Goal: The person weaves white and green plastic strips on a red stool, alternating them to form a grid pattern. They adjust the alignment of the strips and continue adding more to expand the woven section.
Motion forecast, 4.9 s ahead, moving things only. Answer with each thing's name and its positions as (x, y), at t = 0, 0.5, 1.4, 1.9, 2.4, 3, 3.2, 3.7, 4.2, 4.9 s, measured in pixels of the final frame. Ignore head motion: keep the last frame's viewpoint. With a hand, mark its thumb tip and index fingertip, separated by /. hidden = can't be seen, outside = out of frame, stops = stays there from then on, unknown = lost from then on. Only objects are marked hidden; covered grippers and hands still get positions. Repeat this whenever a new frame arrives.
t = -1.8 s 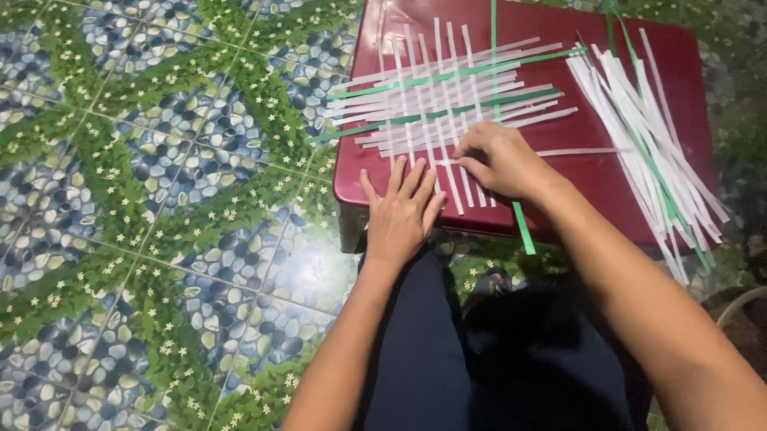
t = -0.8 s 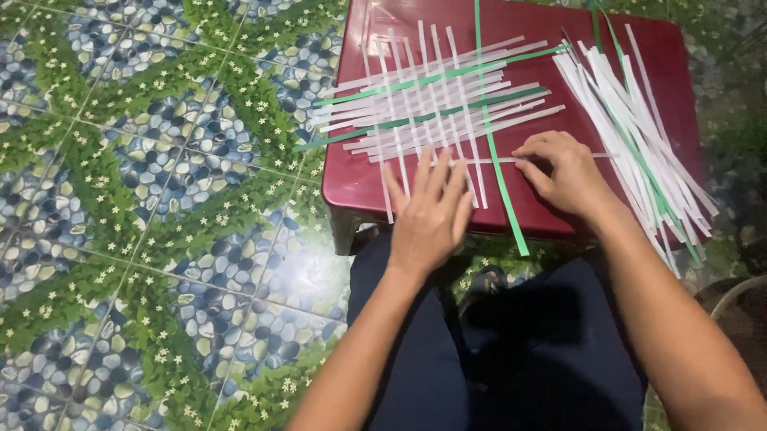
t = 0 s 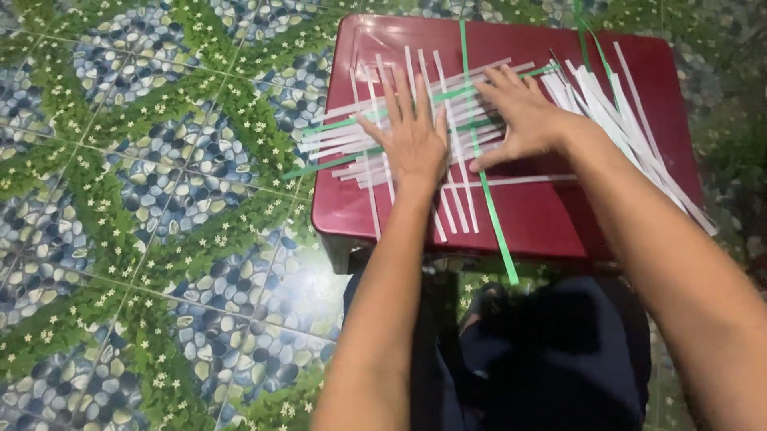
white plastic strip: (527, 180) (527, 180) (527, 180) (527, 180) (517, 184) (501, 167) (491, 173) (484, 180) (469, 177) (458, 190)
left hand: (446, 108)/(419, 70) (464, 131)/(449, 98) (458, 133)/(449, 101) (461, 132)/(449, 96) (461, 135)/(450, 101) (455, 133)/(450, 101) (448, 117)/(451, 101) (399, 81)/(401, 47) (365, 264)/(364, 162) (373, 219)/(370, 214)
right hand: (473, 171)/(471, 79) (478, 185)/(480, 78) (481, 189)/(471, 83) (512, 187)/(500, 129) (510, 196)/(518, 193) (500, 174)/(506, 179) (495, 174)/(497, 183) (487, 185)/(499, 189) (421, 184)/(415, 177) (387, 188)/(390, 184)

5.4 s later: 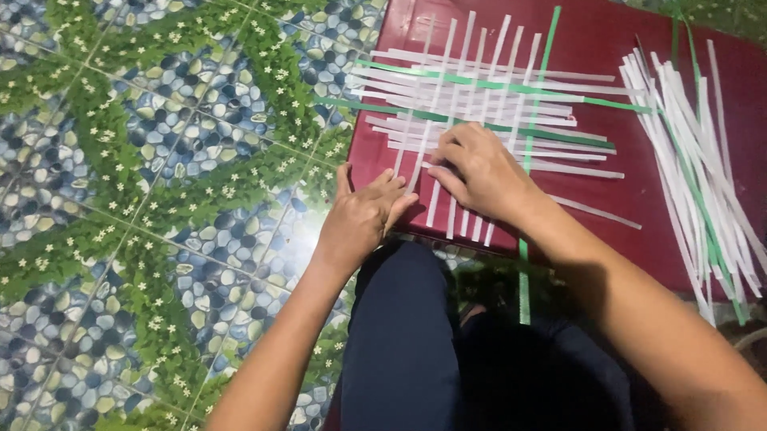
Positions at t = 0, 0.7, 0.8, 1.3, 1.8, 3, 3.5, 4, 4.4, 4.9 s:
white plastic strip: (535, 194) (521, 194) (520, 195) (524, 194) (525, 202) (524, 202) (509, 194) (490, 185) (509, 190) (509, 190)
left hand: (414, 202)/(407, 197) (433, 208)/(422, 193) (433, 207)/(422, 195) (432, 206)/(421, 195) (433, 206)/(420, 195) (431, 209)/(416, 190) (418, 213)/(419, 192) (410, 193)/(407, 153) (476, 184)/(454, 127) (493, 218)/(485, 161)
right hand: (430, 170)/(436, 163) (441, 166)/(446, 164) (437, 164)/(442, 164) (436, 167)/(442, 162) (440, 174)/(449, 169) (445, 174)/(447, 174) (431, 173)/(433, 160) (452, 180)/(447, 148) (479, 196)/(485, 109) (484, 186)/(498, 99)

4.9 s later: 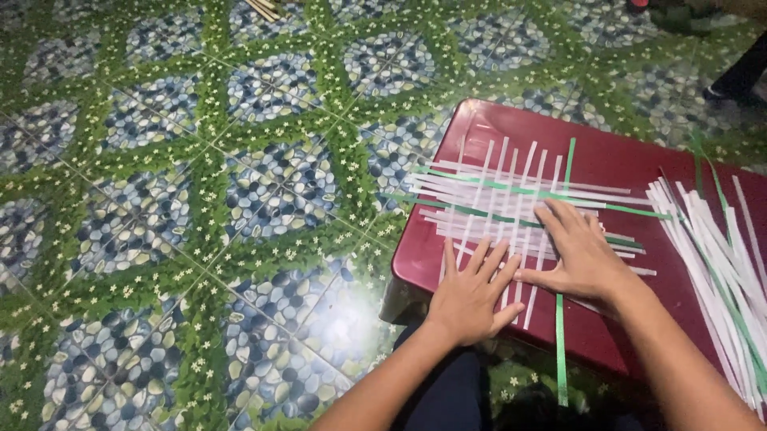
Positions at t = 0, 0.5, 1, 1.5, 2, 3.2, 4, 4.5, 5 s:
white plastic strip: (539, 286) (539, 286) (539, 286) (539, 286) (535, 268) (530, 263) (530, 262) (532, 258) (530, 255)
left hand: (524, 305)/(519, 255) (525, 306)/(523, 257) (525, 308)/(526, 261) (523, 308)/(523, 261) (520, 310)/(522, 264) (521, 310)/(522, 264) (519, 311)/(521, 266) (540, 264)/(510, 185) (489, 205)/(481, 171)
right hand: (518, 277)/(533, 207) (529, 285)/(539, 206) (532, 278)/(541, 206) (527, 277)/(548, 200) (526, 267)/(533, 257) (528, 262)/(540, 264) (528, 262)/(541, 266) (530, 262)/(536, 213) (484, 268)/(517, 184)

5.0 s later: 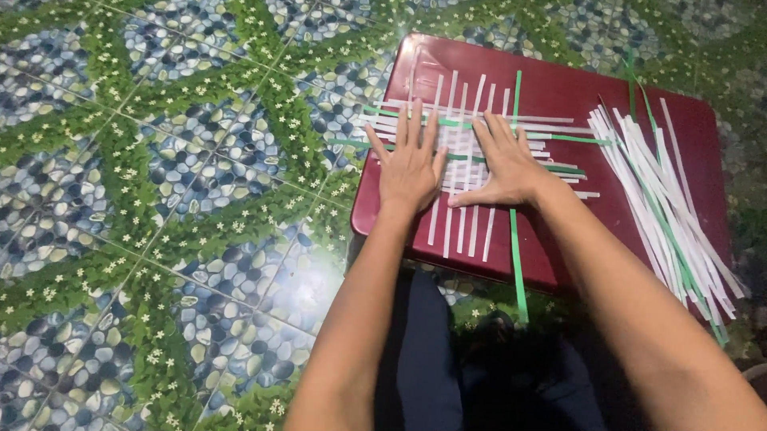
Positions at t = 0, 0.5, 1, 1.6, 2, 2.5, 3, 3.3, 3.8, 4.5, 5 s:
left hand: (446, 146)/(435, 110) (460, 158)/(439, 114) (476, 159)/(456, 99) (474, 165)/(451, 103) (472, 155)/(452, 104) (474, 167)/(451, 107) (467, 173)/(460, 117) (468, 169)/(460, 117) (467, 171)/(461, 116) (470, 171)/(463, 116) (424, 92)/(409, 48)
right hand: (447, 211)/(472, 120) (454, 206)/(474, 110) (458, 196)/(479, 110) (458, 193)/(482, 110) (459, 190)/(482, 109) (458, 190)/(481, 112) (458, 188)/(481, 114) (459, 188)/(481, 116) (459, 188)/(481, 113) (458, 188)/(481, 112) (455, 183)/(476, 102)

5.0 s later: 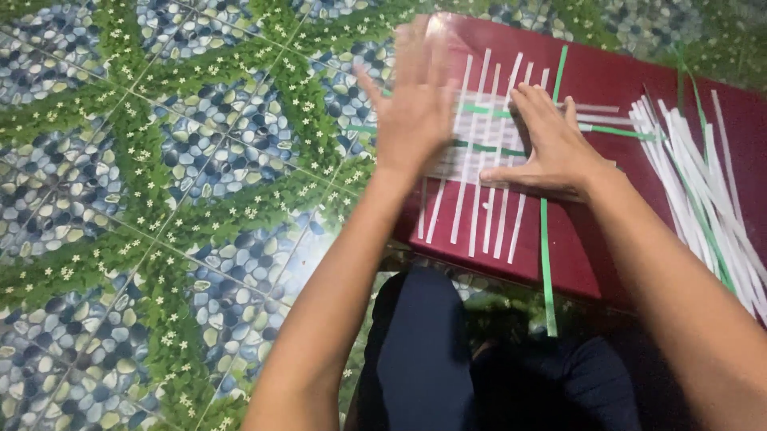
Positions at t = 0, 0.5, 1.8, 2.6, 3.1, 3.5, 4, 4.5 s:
left hand: (454, 77)/(440, 27) (433, 108)/(417, 77) (431, 115)/(422, 78) stops
right hand: (484, 179)/(511, 89) (426, 174)/(434, 82) (445, 91)/(452, 98) (443, 93)/(431, 78) (447, 93)/(439, 80) (447, 95)/(439, 79) (439, 65)/(461, 34) (432, 62)/(430, 73)

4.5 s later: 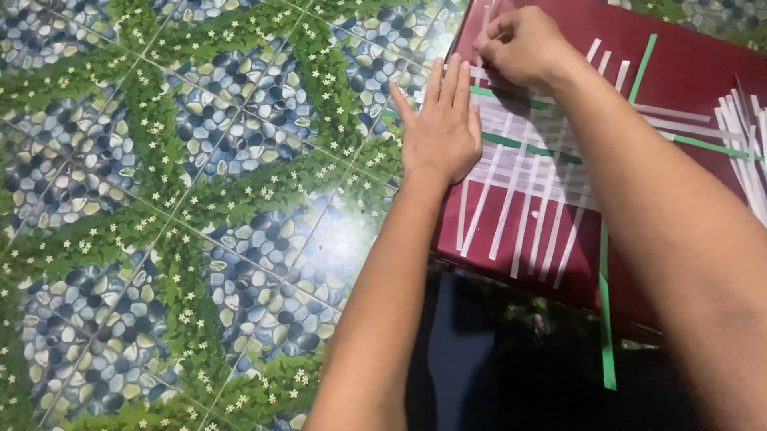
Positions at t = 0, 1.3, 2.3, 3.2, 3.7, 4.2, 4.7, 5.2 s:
right hand: (481, 43)/(478, 56) (503, 84)/(494, 71) (483, 71)/(485, 74) (490, 154)/(497, 60) (453, 195)/(486, 68) (469, 199)/(501, 73) (497, 152)/(494, 128) (504, 130)/(490, 123)

